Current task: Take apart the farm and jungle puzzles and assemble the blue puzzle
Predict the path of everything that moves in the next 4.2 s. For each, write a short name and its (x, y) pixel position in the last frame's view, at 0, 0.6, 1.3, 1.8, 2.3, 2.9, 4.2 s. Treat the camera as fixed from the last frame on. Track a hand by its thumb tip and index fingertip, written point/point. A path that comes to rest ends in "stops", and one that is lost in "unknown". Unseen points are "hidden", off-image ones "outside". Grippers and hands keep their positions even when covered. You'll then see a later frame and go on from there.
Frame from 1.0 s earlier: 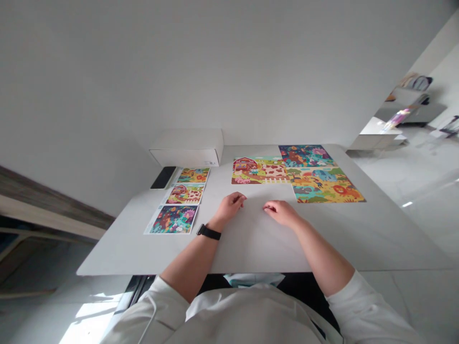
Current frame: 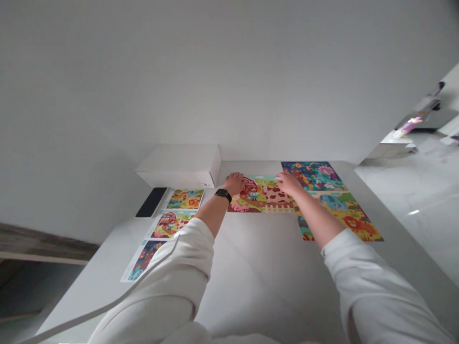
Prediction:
farm jigsaw puzzle: (260, 193) (254, 205) (250, 240) (249, 241) (249, 240) (249, 242) (248, 244)
left hand: (245, 182)/(245, 177) (248, 197)/(244, 184) (226, 218)/(223, 207) (208, 210)/(208, 207) (219, 221)/(215, 204) (220, 218)/(219, 206) (228, 215)/(233, 215)
right hand: (276, 181)/(274, 177) (265, 195)/(267, 185) (271, 214)/(272, 204) (288, 210)/(288, 207) (278, 216)/(276, 206) (277, 215)/(276, 205) (268, 226)/(262, 223)

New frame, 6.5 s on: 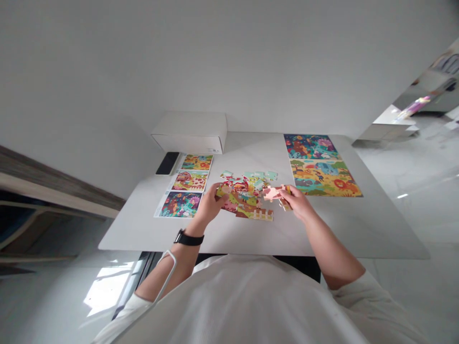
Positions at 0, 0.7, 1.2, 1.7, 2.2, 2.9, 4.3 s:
left hand: (224, 197)/(223, 186) (229, 190)/(225, 187) (236, 205)/(237, 197) (250, 218)/(253, 204) (249, 222)/(252, 204) (241, 204)/(250, 197) (223, 190)/(222, 181)
right hand: (279, 190)/(279, 193) (266, 185)/(267, 184) (269, 206)/(268, 204) (275, 205)/(274, 204) (267, 215)/(262, 206) (258, 211)/(254, 203) (273, 183)/(271, 178)

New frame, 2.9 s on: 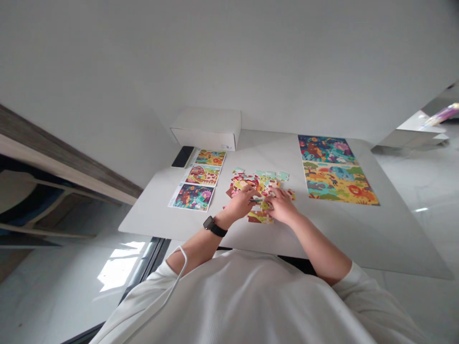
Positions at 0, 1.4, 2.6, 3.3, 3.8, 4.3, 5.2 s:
left hand: (251, 201)/(260, 195) (233, 187)/(233, 177) (247, 182)/(250, 174) unknown
right hand: (267, 210)/(263, 202) (283, 184)/(282, 178) (268, 189)/(265, 180) (252, 201)/(253, 193) (287, 183)/(286, 180) (285, 195)/(286, 187) (291, 211)/(296, 201)

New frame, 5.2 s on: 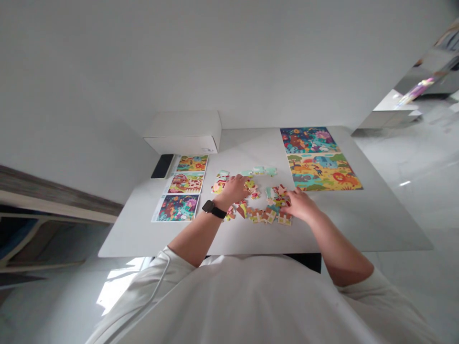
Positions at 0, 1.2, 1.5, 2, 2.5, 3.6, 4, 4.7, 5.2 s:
left hand: (248, 192)/(248, 180) (223, 176)/(223, 169) (225, 181)/(226, 172) (225, 175)/(226, 173) (232, 188)/(230, 178) (242, 192)/(242, 183) (222, 212)/(218, 202) (225, 213)/(225, 215) (228, 215)/(226, 205)
right hand: (281, 207)/(285, 197) (272, 177)/(271, 171) (269, 177)/(267, 169) (260, 175)/(257, 168) (260, 175)/(261, 175) (278, 194)/(281, 192) (264, 186)/(270, 184) (287, 222)/(281, 212) (287, 224)/(283, 220)

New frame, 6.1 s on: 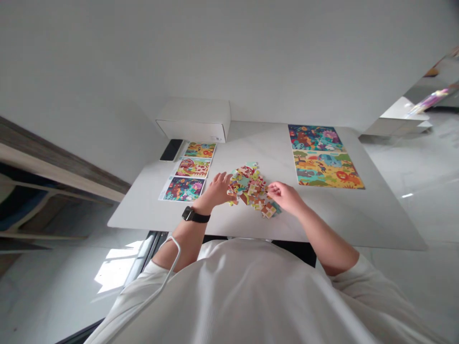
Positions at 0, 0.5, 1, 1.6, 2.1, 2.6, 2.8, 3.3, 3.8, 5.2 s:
left hand: (233, 198)/(233, 177) (233, 198)/(231, 183) (234, 203)/(229, 187) (222, 186)/(223, 183) (239, 189)/(236, 179) (221, 199)/(220, 193) (225, 185)/(227, 181) (245, 166)/(249, 162) (249, 169)/(258, 163) (248, 191)/(251, 174)
right hand: (269, 196)/(268, 192) (274, 215)/(271, 204) (256, 190)/(254, 185) (266, 209)/(265, 203) (266, 182)/(268, 181) (273, 196)/(273, 187) (275, 201)/(275, 192) (277, 187)/(277, 184) (258, 171)/(256, 165) (260, 194)/(257, 178)

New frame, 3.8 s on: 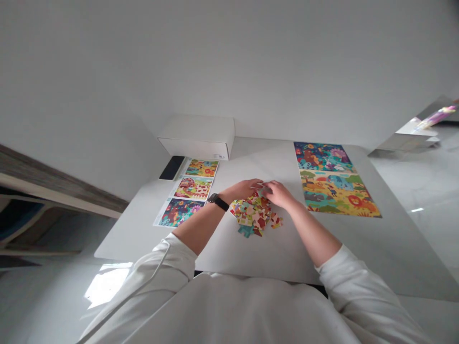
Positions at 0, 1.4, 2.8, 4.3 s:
farm jigsaw puzzle: (253, 211) (257, 213) (259, 158) (260, 148)
left hand: (253, 190)/(263, 183) (253, 216)/(255, 195) (257, 168)/(258, 153) (297, 184)/(295, 175)
right hand: (263, 192)/(260, 185) (265, 218)/(263, 201) (260, 169)/(259, 155) (335, 181)/(343, 180)

